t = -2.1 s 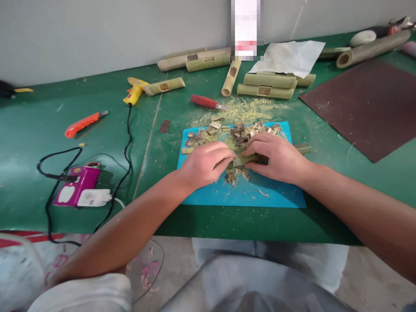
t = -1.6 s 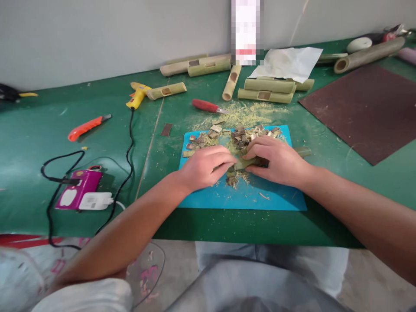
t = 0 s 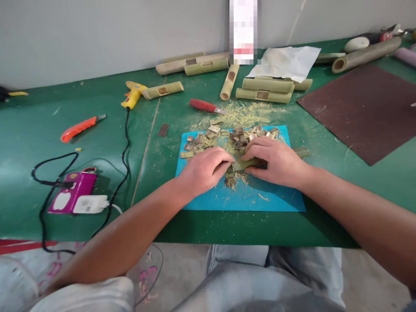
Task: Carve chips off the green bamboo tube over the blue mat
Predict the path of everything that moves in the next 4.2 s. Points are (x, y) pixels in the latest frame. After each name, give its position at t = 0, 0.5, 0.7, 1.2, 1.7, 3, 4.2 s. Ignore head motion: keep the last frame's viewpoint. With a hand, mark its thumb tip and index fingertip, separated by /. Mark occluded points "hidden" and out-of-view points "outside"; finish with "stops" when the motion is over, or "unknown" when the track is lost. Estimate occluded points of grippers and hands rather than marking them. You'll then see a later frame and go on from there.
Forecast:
left hand: (229, 162)/(233, 163) (232, 162)/(234, 165) (231, 164)/(234, 166) (231, 167)/(235, 167) (230, 166)/(236, 163) (230, 168)/(237, 169) (168, 136)/(161, 115)

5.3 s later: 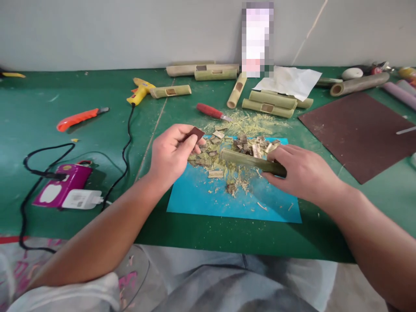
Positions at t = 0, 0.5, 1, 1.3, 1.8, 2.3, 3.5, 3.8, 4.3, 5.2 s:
green bamboo tube: (261, 164) (246, 169) (246, 170) (247, 166) (253, 168) (257, 169) (249, 171) stops
small brown sandpaper piece: (196, 134) (204, 150) (206, 152) (206, 151) (204, 149) (219, 164) (224, 171) stops
left hand: (198, 137)/(200, 134) (209, 145)/(215, 145) (211, 147)/(217, 146) (209, 146)/(218, 144) (211, 146)/(220, 138) (224, 168)/(229, 160) (224, 171)/(230, 171) (227, 170)/(234, 171) stops
right hand: (266, 171)/(272, 166) (252, 178)/(257, 175) (249, 179)/(254, 174) (255, 173)/(254, 166) (262, 173)/(259, 169) (263, 171)/(254, 164) (242, 175)/(242, 169) stops

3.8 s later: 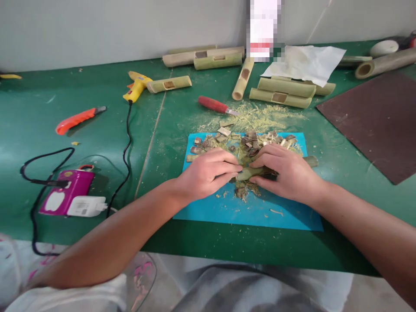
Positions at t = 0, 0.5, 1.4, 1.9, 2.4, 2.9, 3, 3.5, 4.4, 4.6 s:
small brown sandpaper piece: (232, 179) (232, 178) (233, 178) (238, 173) (233, 176) (219, 164) (217, 162) (221, 170) (230, 180) (233, 181)
left hand: (236, 172)/(243, 174) (235, 172)/(242, 174) (238, 173)/(242, 175) (236, 173)/(242, 175) (236, 173)/(241, 176) (235, 161)/(240, 161) (233, 161)/(238, 160) (234, 167)/(240, 170) (235, 177)/(240, 180) (236, 176)/(242, 179)

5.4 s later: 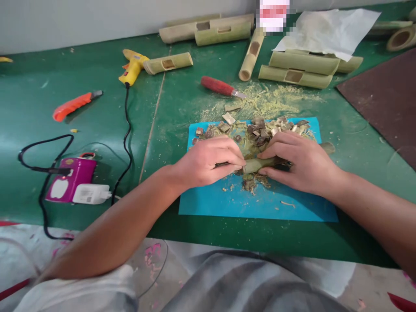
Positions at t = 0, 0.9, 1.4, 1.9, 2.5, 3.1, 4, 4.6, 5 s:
green bamboo tube: (269, 162) (271, 161) (267, 162) (268, 161) (268, 161) (269, 161) (268, 155) stops
small brown sandpaper piece: (240, 170) (240, 168) (238, 167) (240, 166) (235, 149) (231, 160) (240, 156) (238, 145) (238, 148)
left hand: (242, 165)/(247, 167) (245, 163)/(247, 168) (244, 162)/(247, 167) (242, 163)/(245, 167) (236, 145)/(240, 145) (238, 158)/(241, 158) (247, 164)/(245, 153) (247, 149)/(241, 142) (245, 147)/(240, 148)
right hand: (261, 169)/(261, 162) (261, 168)/(262, 162) (261, 169)/(262, 163) (260, 168)/(262, 162) (261, 167)/(262, 161) (261, 168)/(262, 161) (263, 159)/(264, 154) stops

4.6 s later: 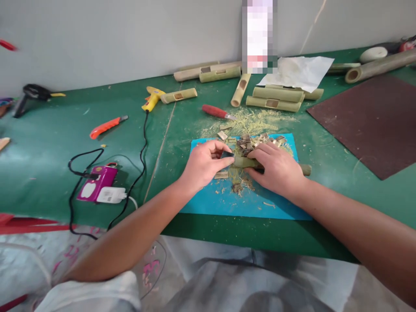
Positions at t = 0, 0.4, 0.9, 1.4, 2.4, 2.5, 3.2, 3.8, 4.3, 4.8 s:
small brown sandpaper piece: (228, 156) (228, 158) (230, 154) (229, 158) (225, 161) (225, 160) (225, 161) (228, 159) (227, 165) (228, 158)
left hand: (234, 159)/(230, 154) (233, 157)/(230, 158) (236, 158)/(235, 151) (233, 160)/(231, 157) (235, 158)/(230, 164) (235, 157)/(230, 163) (235, 160)/(236, 159) (237, 155)/(238, 161) stops

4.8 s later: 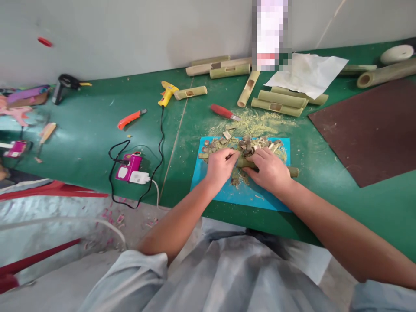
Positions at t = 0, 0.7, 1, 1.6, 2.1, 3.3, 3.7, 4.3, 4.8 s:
small brown sandpaper piece: (230, 157) (227, 162) (227, 162) (227, 162) (228, 156) (228, 160) (227, 162) (221, 144) (227, 157)
left hand: (238, 155)/(238, 160) (237, 155)/(238, 160) (237, 156)/(238, 160) (236, 157)/(237, 159) (236, 155)/(237, 158) (238, 155)/(238, 159) (237, 155)/(238, 159) (232, 140)/(232, 144) (231, 157)/(234, 152)

